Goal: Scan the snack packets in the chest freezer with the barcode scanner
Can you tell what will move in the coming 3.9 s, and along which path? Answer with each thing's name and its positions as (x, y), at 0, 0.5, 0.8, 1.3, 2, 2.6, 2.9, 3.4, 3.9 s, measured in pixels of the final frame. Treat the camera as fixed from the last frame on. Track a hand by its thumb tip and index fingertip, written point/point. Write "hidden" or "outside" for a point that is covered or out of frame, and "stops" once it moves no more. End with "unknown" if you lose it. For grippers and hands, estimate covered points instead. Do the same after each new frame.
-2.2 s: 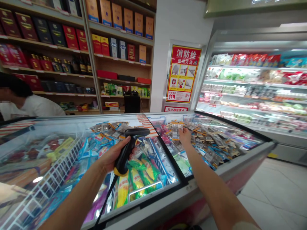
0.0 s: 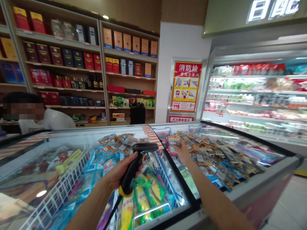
black and yellow barcode scanner: (134, 166) (134, 166) (137, 163) (128, 160) (111, 164) (110, 164) (113, 165) (117, 165) (131, 161)
orange-edged snack packet: (174, 142) (171, 142) (170, 144) (191, 137) hidden hidden hidden hidden hidden
orange-edged snack packet: hidden hidden hidden hidden hidden (140, 146) (146, 153) (154, 155) (168, 147)
left hand: (138, 153)/(144, 161) (139, 154)/(144, 161) (141, 151)/(145, 158) (131, 151)/(136, 155) (117, 153)/(119, 160) (115, 151)/(119, 159) (119, 153)/(122, 159) (123, 153)/(126, 160) (135, 149)/(139, 157)
right hand: (174, 146)/(174, 142) (170, 147)/(171, 143) (170, 147)/(171, 143) (190, 140)/(195, 134) (183, 142)/(185, 138) (144, 145)/(143, 146) (154, 154)/(152, 156) (155, 153)/(155, 151) (169, 142)/(171, 140)

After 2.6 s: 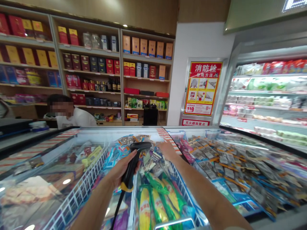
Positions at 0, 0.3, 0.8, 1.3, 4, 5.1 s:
black and yellow barcode scanner: (132, 164) (135, 166) (138, 166) (152, 163) (145, 162) (122, 166)
orange-edged snack packet: (156, 147) (164, 155) (171, 158) (187, 152) (235, 147) hidden
left hand: (137, 151)/(140, 160) (140, 153)/(143, 160) (144, 154)/(147, 161) (155, 152)/(160, 160) (150, 152)/(151, 158) (127, 153)/(129, 161)
right hand: (161, 147)/(159, 148) (172, 158)/(170, 159) (173, 157)/(173, 154) (189, 146)/(190, 145) (230, 148)/(241, 144) unknown

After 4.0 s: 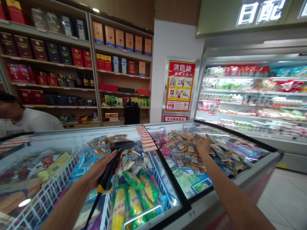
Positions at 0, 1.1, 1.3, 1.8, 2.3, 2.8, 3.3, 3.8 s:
black and yellow barcode scanner: (112, 164) (84, 173) (85, 169) (97, 170) (123, 162) (122, 165) (119, 167) (114, 165)
blue-edged snack packet: hidden (124, 153) (120, 151) (143, 147) (158, 143) (157, 142) (158, 143) (176, 138)
left hand: (118, 153)/(120, 159) (91, 157)/(94, 165) (91, 156)/(95, 163) (104, 155)/(108, 163) (127, 150)/(131, 158) (127, 152)/(132, 160) (124, 154)/(130, 161) (121, 153)/(122, 161)

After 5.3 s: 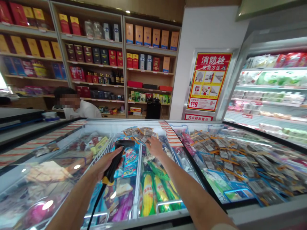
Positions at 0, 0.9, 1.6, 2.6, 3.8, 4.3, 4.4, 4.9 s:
black and yellow barcode scanner: (116, 160) (146, 148) (152, 151) (154, 151) (112, 151) (124, 151) (129, 151) (146, 149)
blue-edged snack packet: (145, 140) (169, 154) (182, 141) (222, 135) hidden hidden hidden hidden
bunch of clear snack packets: (134, 134) (134, 134) (134, 134) (134, 134) (136, 137) (150, 152) (153, 152) (160, 153)
left hand: (123, 148)/(123, 157) (150, 140)/(151, 147) (156, 140)/(160, 147) (158, 142)/(159, 149) (115, 139)/(118, 146) (126, 140)/(131, 145) (132, 140)/(137, 146) (149, 138)/(152, 145)
right hand: (147, 143)/(146, 140) (173, 156)/(172, 154) (184, 141)/(185, 139) (224, 136)/(226, 132) (130, 128)/(134, 125) (146, 137)/(147, 134) (157, 140)/(158, 137) (168, 154)/(159, 146)

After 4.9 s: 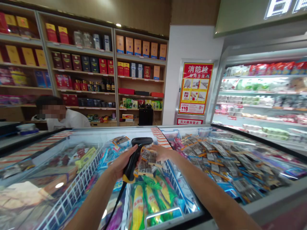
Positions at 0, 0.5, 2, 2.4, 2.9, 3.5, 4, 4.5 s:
black and yellow barcode scanner: (134, 158) (133, 157) (139, 163) (133, 161) (112, 171) (117, 169) (140, 162) (151, 164)
orange-edged snack packet: hidden (164, 169) (189, 141) (189, 145) hidden hidden hidden hidden
orange-edged snack packet: hidden hidden hidden hidden hidden (150, 156) (170, 149) (178, 144)
left hand: (137, 146)/(141, 154) (137, 146)/(141, 153) (144, 152)/(146, 159) (138, 150)/(140, 159) (119, 158)/(121, 166) (123, 157)/(126, 164) (144, 149)/(147, 156) (155, 151)/(159, 160)
right hand: (158, 161)/(150, 153) (170, 166)/(162, 162) (191, 143)/(192, 136) (190, 148)/(189, 145) (158, 152)/(161, 158) (152, 158)/(150, 152) (171, 152)/(171, 150) (180, 147)/(181, 146)

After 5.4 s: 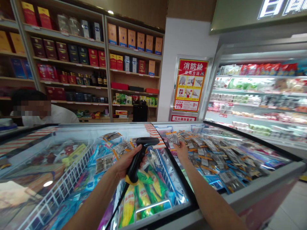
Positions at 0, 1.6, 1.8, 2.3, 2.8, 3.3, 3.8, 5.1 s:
black and yellow barcode scanner: (138, 158) (101, 173) (101, 173) (100, 172) (138, 159) (134, 160) (127, 161) (90, 177)
orange-edged snack packet: hidden (130, 165) (129, 165) (147, 159) (170, 141) (170, 140) hidden hidden
left hand: (142, 146)/(147, 154) (108, 157)/(110, 167) (108, 158)/(111, 164) (108, 158)/(110, 166) (140, 147)/(146, 153) (138, 147)/(143, 155) (132, 149)/(136, 156) (99, 163)/(103, 169)
right hand: (174, 144)/(176, 142) (153, 153)/(156, 155) (138, 157)/(137, 149) (152, 152)/(153, 150) (172, 145)/(176, 142) (174, 143)/(178, 140) unknown

